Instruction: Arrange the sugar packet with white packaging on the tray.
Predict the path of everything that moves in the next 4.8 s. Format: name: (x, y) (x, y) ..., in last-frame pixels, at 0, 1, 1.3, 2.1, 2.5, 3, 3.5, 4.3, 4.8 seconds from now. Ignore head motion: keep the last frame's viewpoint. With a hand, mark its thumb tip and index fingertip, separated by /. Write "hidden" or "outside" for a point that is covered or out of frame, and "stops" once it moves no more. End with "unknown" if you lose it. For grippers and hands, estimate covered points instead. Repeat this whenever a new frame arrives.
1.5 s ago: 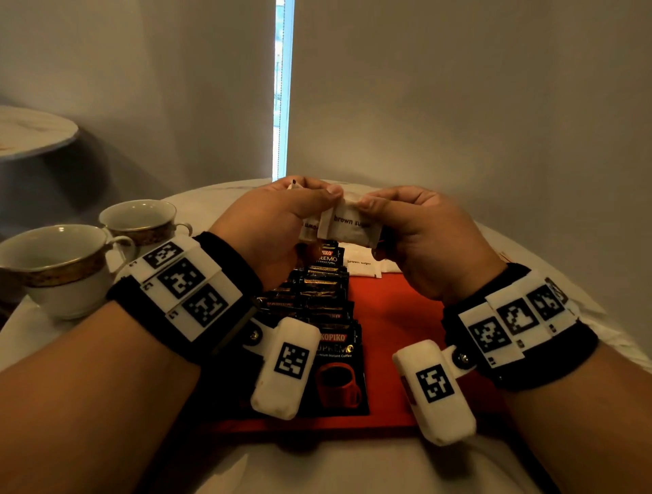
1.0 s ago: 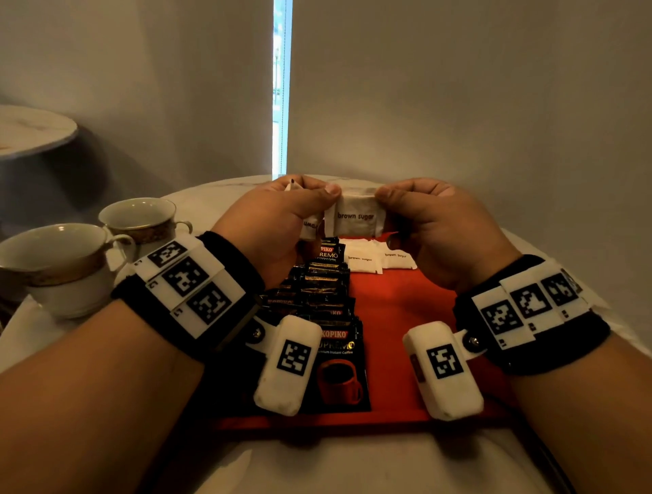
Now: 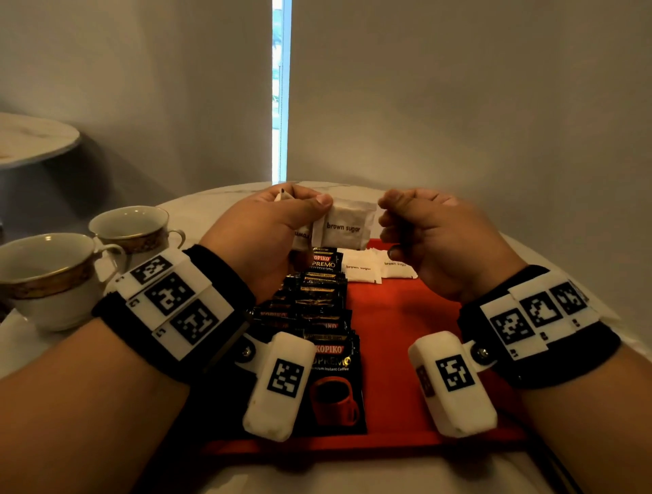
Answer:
white brown sugar packet: (346, 225) (404, 263) (397, 273) (396, 275) (392, 277) stops
white brown sugar packet: (302, 235) (297, 223) (302, 226) (305, 226) (317, 224) (341, 222) (351, 220) (347, 226) (343, 227)
left hand: (328, 199)/(321, 206) (298, 209)/(317, 186) (303, 217)/(323, 188) (312, 216)/(325, 191) (325, 208)/(325, 194) (335, 209)/(328, 198) (337, 213)/(327, 206) (335, 209)/(333, 205) (332, 195)/(324, 198)
right hand: (384, 194)/(380, 206) (418, 253)/(409, 259) (413, 260)/(404, 264) (415, 265)/(406, 264) (416, 254)/(410, 259) (382, 206)/(380, 220) (373, 215)/(368, 214) (359, 218)/(362, 216) (360, 217)/(359, 218)

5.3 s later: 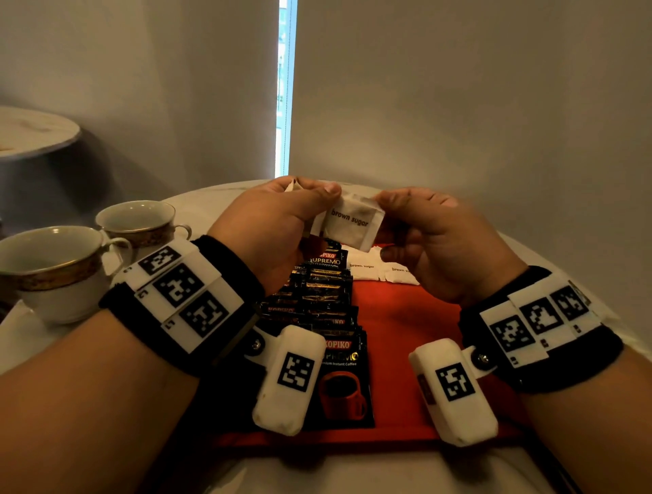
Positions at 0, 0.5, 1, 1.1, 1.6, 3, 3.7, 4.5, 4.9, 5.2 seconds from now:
white brown sugar packet: (350, 220) (397, 200) (373, 262) (373, 265) (369, 267) (369, 273) stops
white brown sugar packet: (293, 187) (306, 217) (304, 215) (304, 215) (306, 214) (324, 201) (354, 208) (349, 209) (352, 219) (357, 223)
left hand: (334, 185)/(326, 192) (328, 181)/(332, 190) (326, 178)/(330, 189) (325, 177)/(331, 188) (311, 192)/(315, 185) (329, 187)/(330, 187) (345, 203)/(341, 197) (348, 213)/(337, 198) (354, 210)/(352, 202) (354, 212)/(350, 202)
right hand: (381, 199)/(369, 206) (403, 197)/(399, 196) (388, 263)/(375, 256) (387, 266)/(375, 259) (386, 269)/(378, 260) (370, 245)/(369, 255) (374, 218)/(375, 215) (360, 222)/(364, 215) (364, 225)/(371, 215) (364, 214)/(364, 215)

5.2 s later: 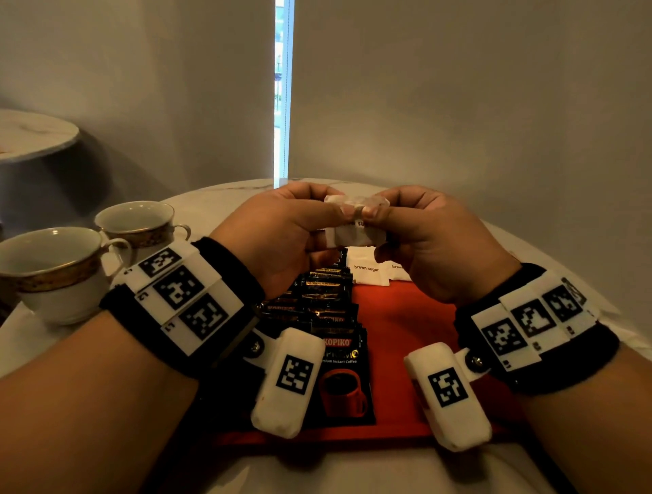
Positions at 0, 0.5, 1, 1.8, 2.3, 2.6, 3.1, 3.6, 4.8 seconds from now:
white brown sugar packet: (356, 221) (354, 224) (350, 221) (407, 195) (412, 264) (410, 269) (409, 272) (410, 273) (406, 277)
left hand: (353, 210)/(348, 200) (353, 199)/(345, 202) (336, 187)/(340, 197) (341, 196)/(334, 197) (337, 191)/(331, 191) (338, 191)/(331, 194) stops
right hand: (363, 211)/(363, 212) (369, 209)/(366, 214) (386, 194)/(373, 196) (420, 188)/(421, 189) (422, 258)/(411, 257) (420, 263)/(411, 261) (419, 266)/(414, 263) (421, 266)/(416, 263) (400, 244)/(399, 260)

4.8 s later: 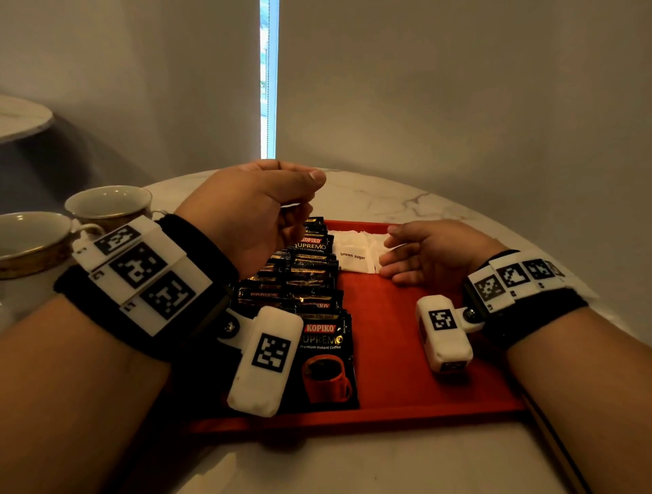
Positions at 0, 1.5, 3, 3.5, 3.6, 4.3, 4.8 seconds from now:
bunch of white sugar packets: hidden (590, 335) (593, 339) (581, 318) (577, 304) (338, 189) (343, 239)
left hand: (323, 177)/(315, 179) (366, 188)/(362, 192) (365, 185)/(356, 193) (368, 195)/(363, 199) (373, 195)/(365, 202) (328, 161)/(358, 186) (345, 204)/(374, 213)
right hand: (386, 231)/(385, 247) (558, 333)/(573, 304) (590, 374)/(565, 319) (573, 330)/(554, 300) (567, 312)/(549, 286) (330, 227)/(313, 181) (355, 256)/(331, 186)

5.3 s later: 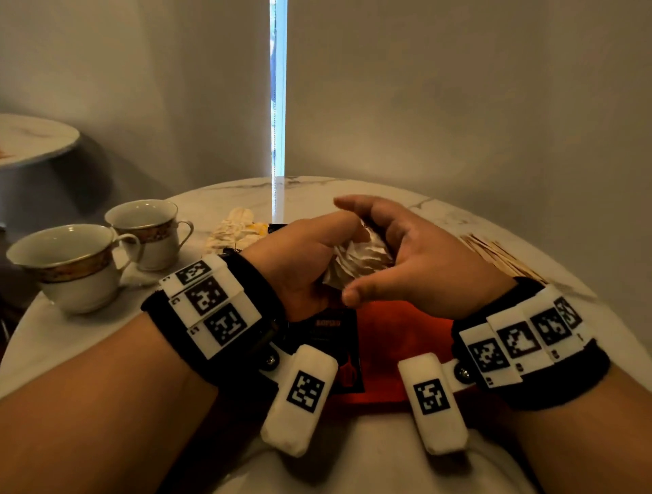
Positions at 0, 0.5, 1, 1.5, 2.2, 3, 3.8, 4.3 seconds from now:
bunch of white sugar packets: (358, 259) (355, 238) (358, 247) (358, 239) (343, 231) (335, 237) (331, 233) (326, 237)
white brown sugar packet: hidden hidden hidden hidden (360, 205) (375, 219) (362, 200) (361, 221)
left hand: (362, 237)/(386, 244) (363, 203)/(392, 219) (352, 231)/(399, 241) (353, 231)/(393, 236) (352, 214)/(366, 197) (359, 206)/(361, 205) (345, 193)/(344, 199) (346, 193)/(341, 197)
right hand: (346, 299)/(336, 203) (343, 254)/(341, 207) (340, 265)/(333, 209) (346, 261)/(335, 213) (365, 215)/(371, 210) (379, 217)/(378, 191) (379, 216)/(383, 210) (375, 206)/(367, 207)

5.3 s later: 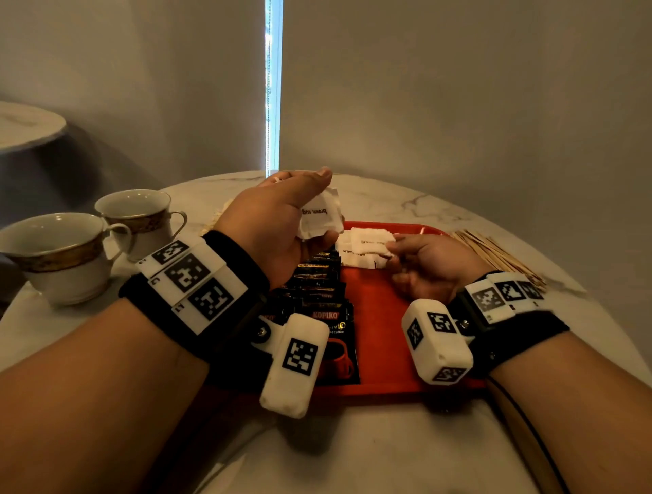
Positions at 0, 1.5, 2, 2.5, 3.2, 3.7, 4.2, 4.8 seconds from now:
bunch of white sugar packets: (319, 214) (326, 213) (331, 215) (330, 220) (326, 217) (331, 229) (327, 223) (326, 227)
white brown sugar packet: (371, 247) (359, 261) stops
white brown sugar packet: hidden hidden (352, 206) (358, 207) (381, 209) (373, 217) (369, 192) (372, 204)
left hand: (330, 172)/(328, 183) (324, 201)/(338, 187) (339, 205)/(344, 181) (347, 209)/(352, 184) (329, 208)/(340, 182) (362, 195)/(350, 198) (349, 186)/(340, 191) (356, 184)/(346, 198)
right hand: (388, 247)/(381, 238) (376, 246)/(369, 250) (382, 201)/(367, 214) (361, 221)/(358, 217) (386, 203)/(382, 195) (377, 211)/(364, 189) (387, 192)/(379, 187) (393, 188)/(389, 186)

